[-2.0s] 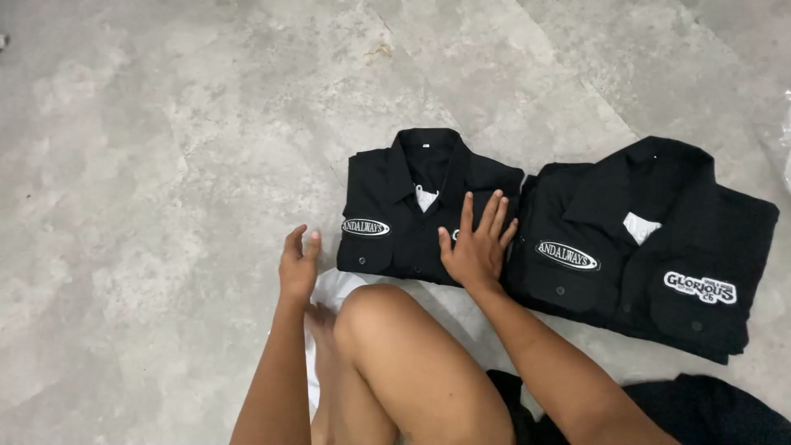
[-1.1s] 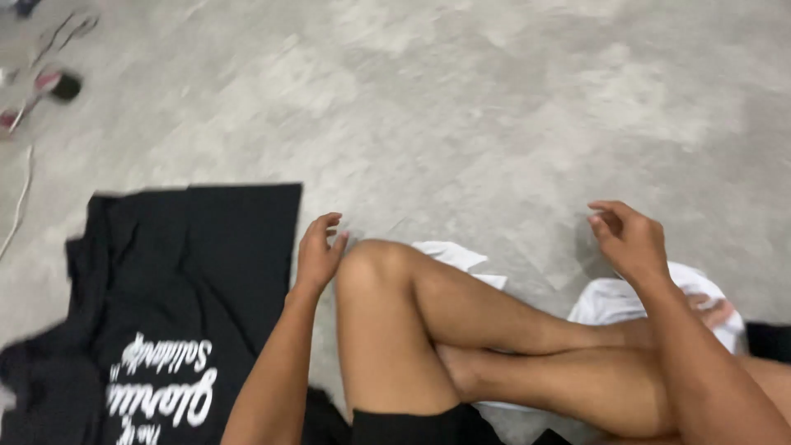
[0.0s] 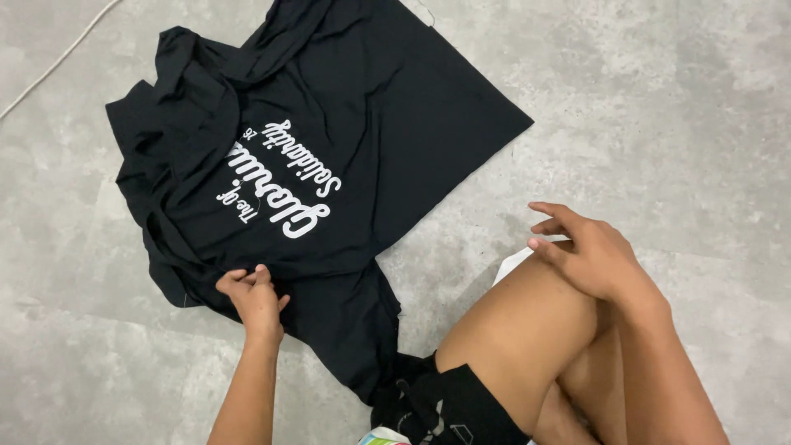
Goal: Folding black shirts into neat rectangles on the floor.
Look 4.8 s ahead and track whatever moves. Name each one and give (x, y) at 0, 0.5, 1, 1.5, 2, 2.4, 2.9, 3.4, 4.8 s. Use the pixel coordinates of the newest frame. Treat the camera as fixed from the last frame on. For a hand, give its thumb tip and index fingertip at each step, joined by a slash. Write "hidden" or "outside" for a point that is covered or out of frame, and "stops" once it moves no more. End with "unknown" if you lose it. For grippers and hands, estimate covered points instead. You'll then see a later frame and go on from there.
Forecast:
black long-sleeved shirt with white lettering: (311, 155) (310, 148) (297, 151) (307, 145) (398, 136) (531, 147) (755, 219) outside outside
left hand: (261, 268)/(242, 272) (256, 253)/(235, 261) (234, 259)/(221, 246) (214, 194)/(199, 178) (332, 209)/(301, 217) (445, 197)/(400, 167) (644, 187)/(665, 134) (706, 228)/(733, 200) (635, 246)/(634, 201)
right hand: (540, 245)/(537, 208) (423, 220)/(418, 184) (448, 195)/(441, 191) (507, 169)/(478, 160) (587, 184)/(582, 190) (665, 230)/(655, 242) outside outside outside

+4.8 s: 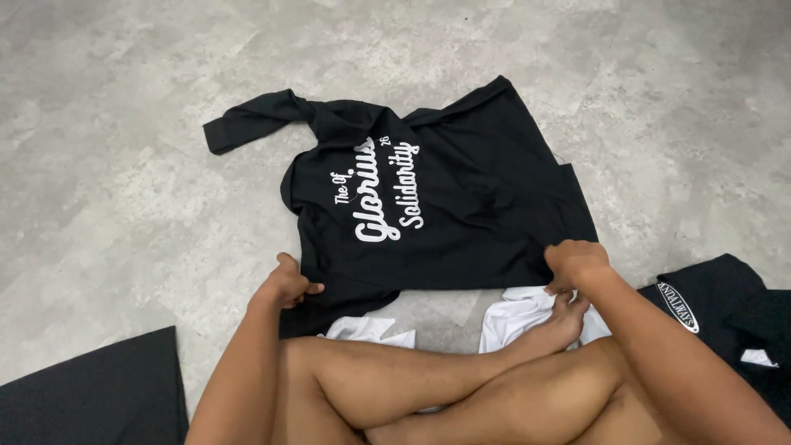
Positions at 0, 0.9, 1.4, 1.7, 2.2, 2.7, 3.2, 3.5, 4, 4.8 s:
black long-sleeved shirt with white lettering: (435, 192) (429, 201) (427, 207) (420, 212) (413, 207) (411, 196) (414, 196) (412, 196) (412, 199) (406, 210)
left hand: (323, 288)/(291, 267) (315, 296)/(303, 310) (330, 298)/(338, 296) (277, 343)/(281, 329) (301, 293)/(285, 294) (289, 296)/(255, 288) (205, 221)/(220, 200) (289, 266)/(259, 245) (294, 276)/(281, 282) (297, 309)/(277, 305)
right hand: (546, 293)/(556, 266) (585, 275)/(584, 272) (589, 270)/(581, 261) (592, 276)/(589, 272) (584, 247)/(577, 245) (576, 255)/(590, 209) (581, 245)/(591, 211) (572, 254)/(583, 210) (577, 252)/(586, 247) (554, 229)/(571, 201)

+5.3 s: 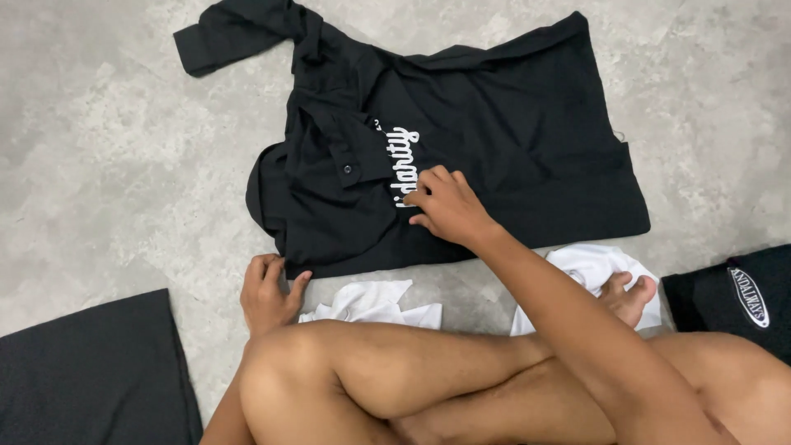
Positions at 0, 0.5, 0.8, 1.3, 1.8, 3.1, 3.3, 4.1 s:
black long-sleeved shirt with white lettering: (445, 161) (442, 160) (435, 160) (429, 159) (427, 165) (434, 166) stops
left hand: (311, 270)/(289, 269) (291, 261)/(287, 279) (293, 262)/(283, 280) (294, 264)/(282, 285) (288, 263)/(280, 277) (298, 271)/(302, 269) (306, 270)/(304, 268) (299, 252)/(294, 273)
right hand: (413, 219)/(412, 203) (407, 213)/(415, 207) (389, 188)/(395, 165) (362, 150)/(357, 138) (579, 167)/(567, 168) (561, 255)/(547, 239) (528, 246)/(526, 205) (512, 230)/(526, 192)

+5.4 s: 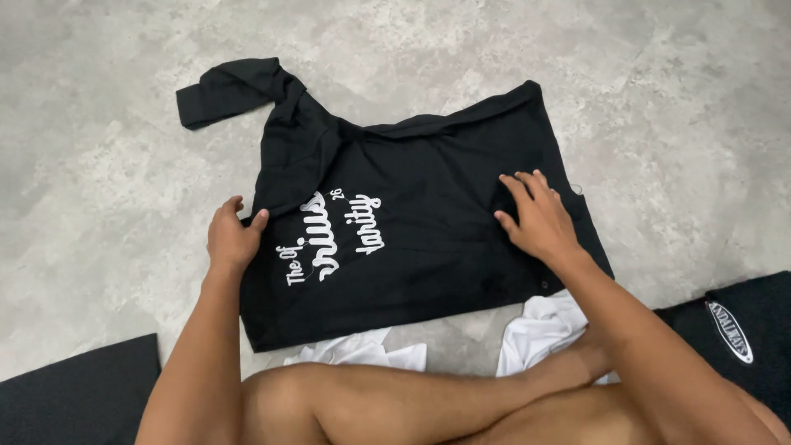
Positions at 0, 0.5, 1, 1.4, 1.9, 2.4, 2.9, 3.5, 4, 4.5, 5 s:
black long-sleeved shirt with white lettering: (405, 222) (414, 222) (414, 221) (410, 233) (413, 251) (411, 254) (406, 252) (414, 250) stops
left hand: (263, 210)/(237, 200) (256, 162)/(259, 163) (251, 156)/(245, 153) (252, 170)/(255, 170) (284, 234)/(277, 231) (313, 274)/(288, 249) (362, 208)/(361, 187) (374, 193)/(374, 203) (339, 197)/(341, 201) (343, 194)/(340, 201) (350, 204)/(337, 213)
right hand: (499, 215)/(503, 177) (523, 120)/(518, 88) (544, 98)/(545, 94) (569, 142)/(561, 133) (576, 198)/(572, 195) (523, 202)/(502, 181) (495, 148)/(494, 148) (476, 185)/(468, 158) (546, 145)/(544, 140) (525, 138)/(536, 108) (538, 197)/(523, 174)

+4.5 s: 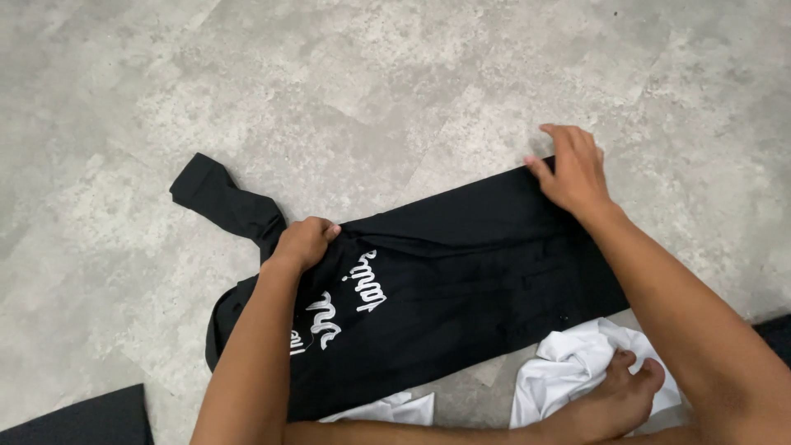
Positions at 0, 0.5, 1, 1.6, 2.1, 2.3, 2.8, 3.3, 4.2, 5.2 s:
black long-sleeved shirt with white lettering: (414, 290) (415, 293) (415, 292) (413, 294) (414, 288) (422, 284) (424, 285) (433, 290) (425, 298) (429, 286)
left hand: (336, 227)/(335, 233) (344, 240)/(330, 250) (336, 224)/(330, 252) (362, 254)/(339, 237) (386, 279)/(351, 227) (385, 284)/(364, 226) (307, 243)/(267, 229) (299, 265)/(308, 247) (348, 335)/(340, 307) (279, 256)/(283, 253)
right hand: (531, 163)/(542, 131) (547, 228)/(530, 204) (582, 198)/(559, 177) (502, 210)/(501, 173) (509, 213)/(515, 176) (523, 204)/(523, 172) (522, 206)/(526, 171) (503, 237)/(509, 186) (364, 207)/(381, 179) (442, 273)/(438, 266)

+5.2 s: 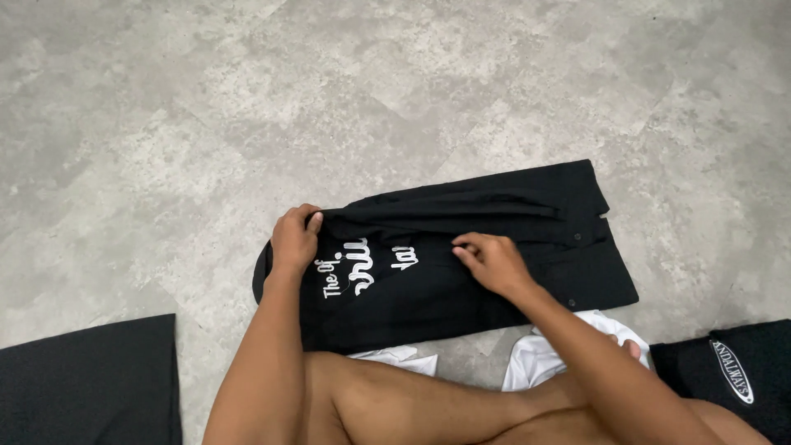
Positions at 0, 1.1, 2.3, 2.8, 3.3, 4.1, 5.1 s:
left hand: (318, 214)/(321, 213) (311, 209)/(304, 213) (424, 245)/(408, 215) (385, 241)/(402, 240) (403, 237)/(409, 224) (399, 254)/(406, 246) (335, 207)/(319, 191)
right hand: (458, 249)/(455, 243) (414, 243)/(416, 250) (541, 190)/(540, 177) (558, 175)/(566, 138) (553, 200)/(561, 170) (572, 193)/(575, 204) (493, 223)/(498, 194)

